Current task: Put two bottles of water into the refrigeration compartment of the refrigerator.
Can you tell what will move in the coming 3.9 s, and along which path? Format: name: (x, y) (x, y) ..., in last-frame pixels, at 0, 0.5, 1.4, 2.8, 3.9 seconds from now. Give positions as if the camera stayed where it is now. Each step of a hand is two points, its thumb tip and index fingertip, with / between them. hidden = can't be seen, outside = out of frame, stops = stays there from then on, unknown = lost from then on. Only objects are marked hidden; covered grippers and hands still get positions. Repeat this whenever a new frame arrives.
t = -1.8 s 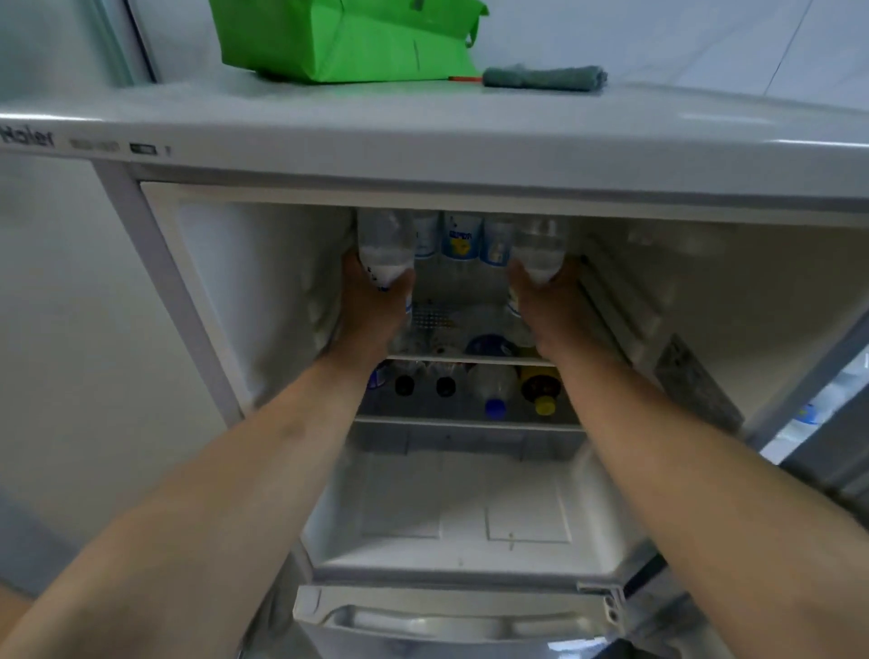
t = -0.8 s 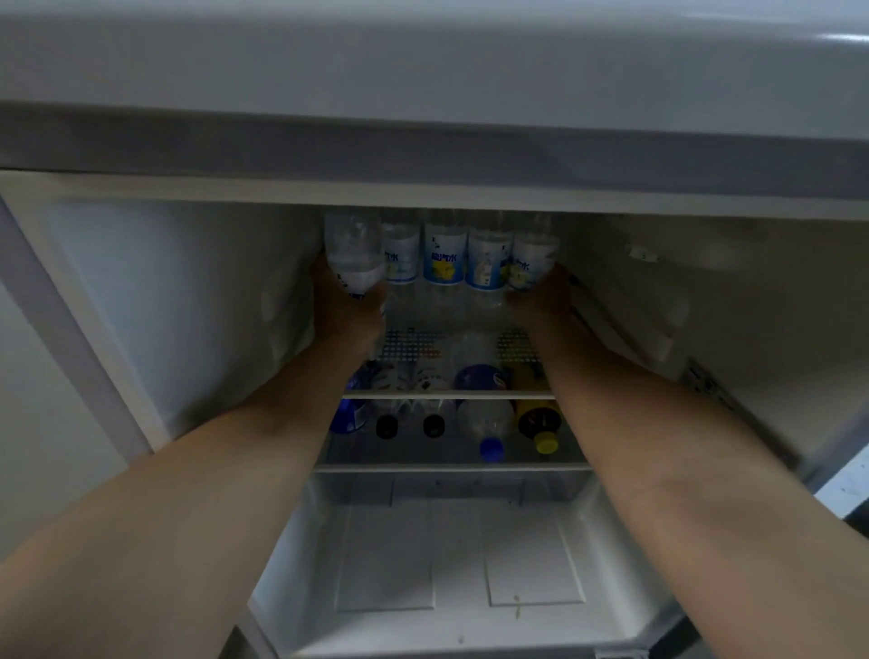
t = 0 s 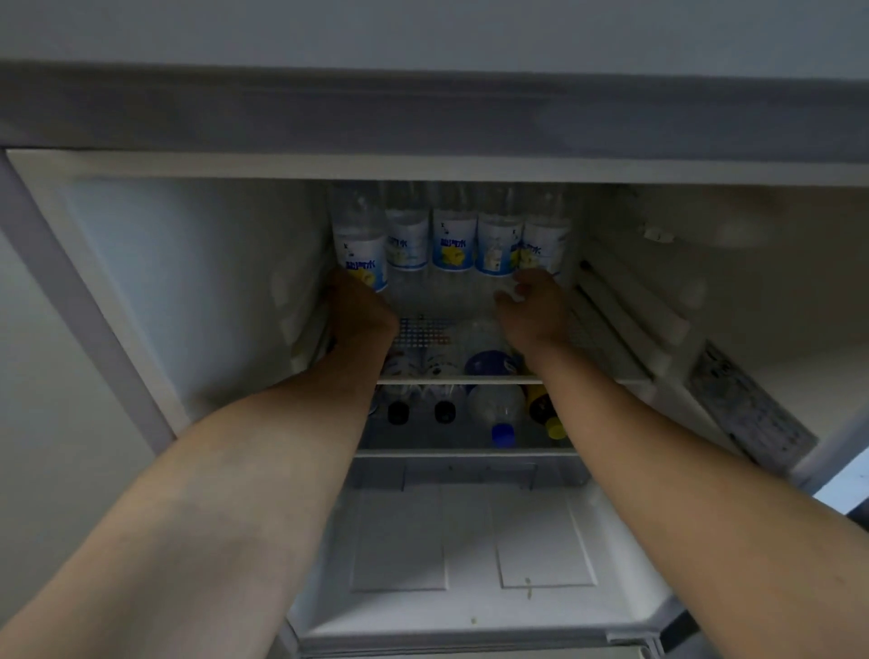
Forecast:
left hand: (374, 293)/(337, 271) (393, 304)/(343, 281) outside outside outside
right hand: (499, 290)/(514, 275) (510, 308)/(514, 295) outside unknown

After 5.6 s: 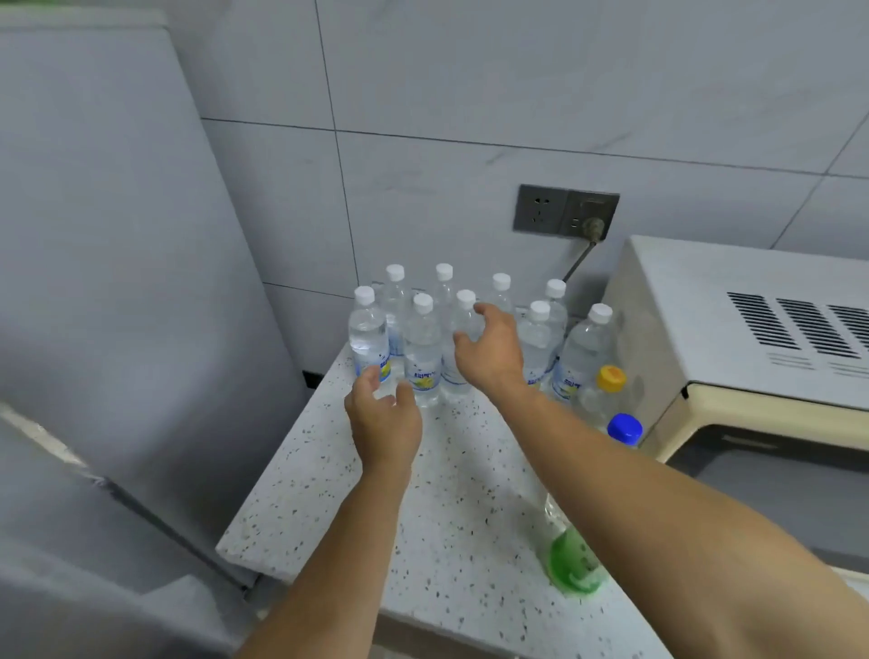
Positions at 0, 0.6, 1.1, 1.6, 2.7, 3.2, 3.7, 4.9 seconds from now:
clear water bottle with white cap: (424, 352) (431, 350) (417, 415) (411, 470) (394, 624) outside hidden outside
clear water bottle with white cap: (460, 342) (464, 353) (470, 383) (479, 492) (513, 613) outside outside outside
left hand: (400, 379)/(376, 362) (438, 327)/(428, 294) (426, 409)/(423, 389) (429, 439)/(406, 413) (405, 637)/(403, 613) outside unknown
right hand: (458, 329)/(476, 305) (461, 334)/(465, 318) (461, 382)/(474, 367) (462, 442)/(489, 440) (500, 644)/(498, 592) outside outside outside

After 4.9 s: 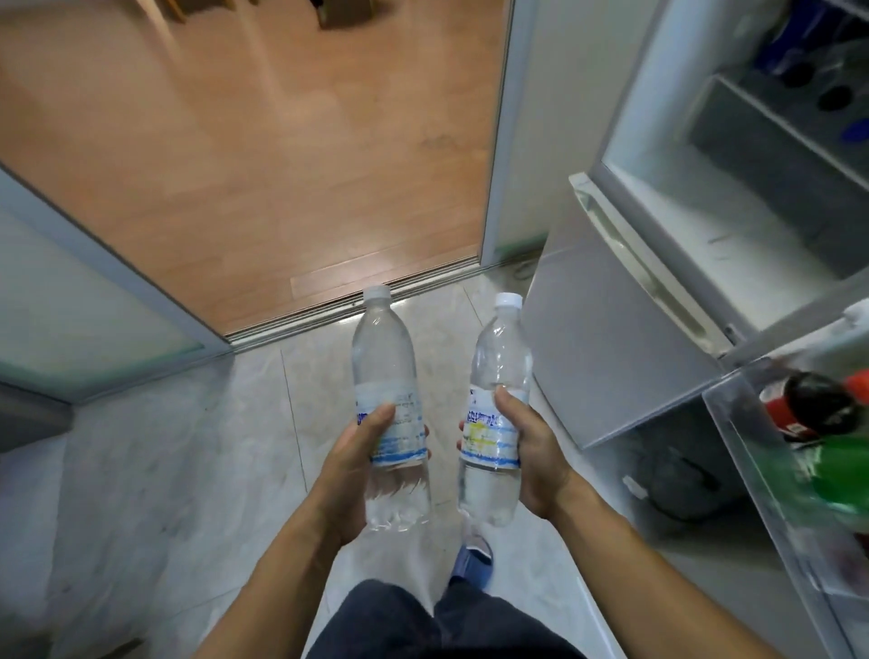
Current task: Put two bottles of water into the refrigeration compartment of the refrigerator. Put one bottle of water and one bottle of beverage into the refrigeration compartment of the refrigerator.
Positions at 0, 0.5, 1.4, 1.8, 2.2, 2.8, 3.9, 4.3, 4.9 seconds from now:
clear water bottle with white cap: (390, 410) (455, 209) outside outside outside outside outside outside hidden
clear water bottle with white cap: (496, 412) (529, 259) outside outside outside outside outside outside hidden
left hand: (394, 410)/(408, 411) (462, 224)/(474, 255) outside outside outside outside outside outside (706, 291)/(652, 286)
right hand: (490, 395)/(465, 405) (525, 252)/(522, 276) outside outside outside outside outside outside (649, 411)/(603, 399)

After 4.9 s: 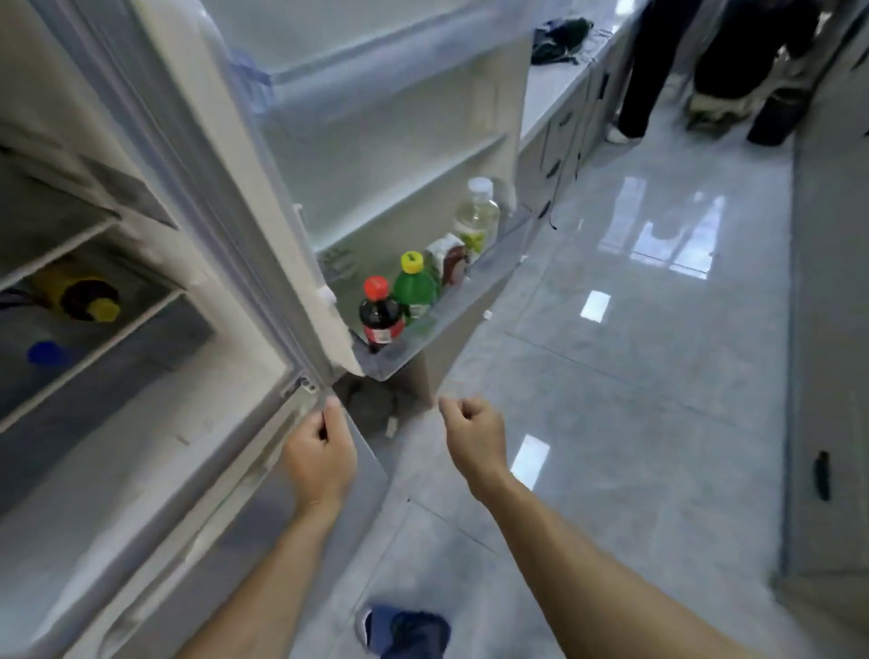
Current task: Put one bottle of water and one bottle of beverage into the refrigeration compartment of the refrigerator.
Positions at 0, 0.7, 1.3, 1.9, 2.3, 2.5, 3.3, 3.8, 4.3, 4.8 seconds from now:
green tea bottle: hidden (467, 121) (467, 121) (467, 121) (467, 121) (467, 121) (467, 121) (467, 121) (467, 114) (446, 129)
left hand: (327, 398)/(330, 446) (433, 547)/(426, 554) (525, 413)/(521, 420) (560, 360)/(559, 369) (560, 307)/(562, 314) (557, 270)/(558, 276) (551, 219)/(554, 221) (476, 155)/(476, 158) (449, 140)/(449, 142) (429, 146)/(427, 146)
right hand: (444, 400)/(461, 433) (695, 624)/(690, 636) (741, 592)/(734, 603) (767, 362)/(767, 370) (728, 293)/(732, 301) (709, 265)/(714, 271) (577, 183)/(582, 187) (493, 135)/(491, 141) (472, 116)/(471, 104) (455, 127)/(443, 115)

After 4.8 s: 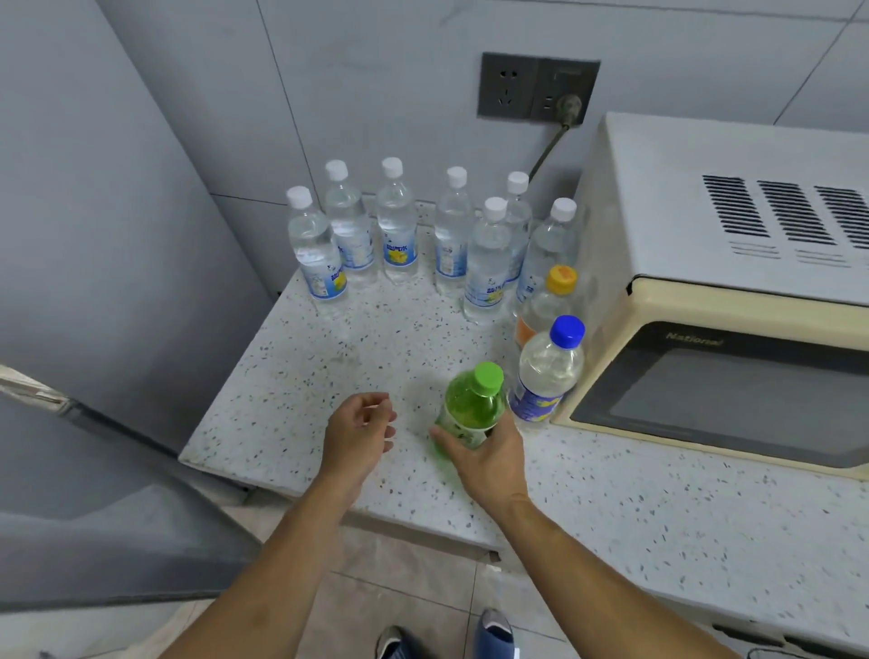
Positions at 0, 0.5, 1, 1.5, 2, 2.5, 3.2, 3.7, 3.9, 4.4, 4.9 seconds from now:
clear water bottle with white cap: (316, 253) (316, 253) (315, 254) (332, 355) (340, 461) outside outside outside outside outside outside
green tea bottle: (470, 410) (428, 331) (429, 337) (437, 352) (453, 450) (438, 595) outside outside outside outside outside
left hand: (382, 400)/(386, 398) (347, 305)/(297, 300) (344, 267)/(310, 264) (368, 357)/(325, 346) (384, 462)/(353, 433) outside outside outside outside outside outside
right hand: (429, 431)/(468, 394) (397, 351)/(425, 319) (400, 357)/(426, 327) (406, 378)/(437, 341) (417, 478)/(449, 432) (409, 644)/(427, 577) outside outside outside outside outside

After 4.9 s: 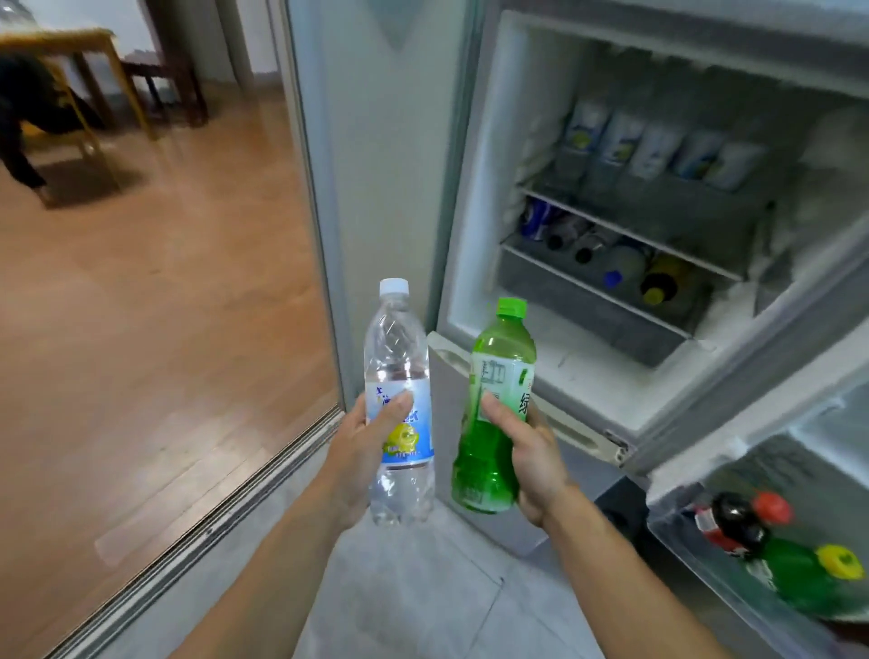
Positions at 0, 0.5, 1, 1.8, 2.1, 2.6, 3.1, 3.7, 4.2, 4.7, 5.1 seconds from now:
clear water bottle with white cap: (398, 405) (516, 278) (587, 173) (627, 152) (628, 152) (628, 152) (628, 154) (671, 161) (687, 165) (715, 172) (716, 171)
green tea bottle: (494, 406) (607, 283) (694, 186) (749, 177) (757, 173) (761, 170) (758, 170) (742, 158) stops
left hand: (416, 403)/(417, 393) (526, 270)/(525, 281) (596, 181)/(591, 175) (634, 162)/(627, 128) (633, 165)/(626, 128) (632, 167)/(624, 132) (632, 169)/(626, 133) (681, 169)/(672, 136) (683, 175)/(684, 141) (650, 163)/(657, 157) (631, 159)/(638, 154)
right hand: (472, 405)/(472, 400) (594, 291)/(591, 291) (673, 192)/(710, 190) (735, 180)/(768, 178) (746, 187)/(775, 187) (728, 199)/(763, 198) (727, 205)/(761, 205) (706, 209)/(704, 209) (647, 197)/(672, 199) (674, 195)/(702, 197) (680, 202)/(719, 198)

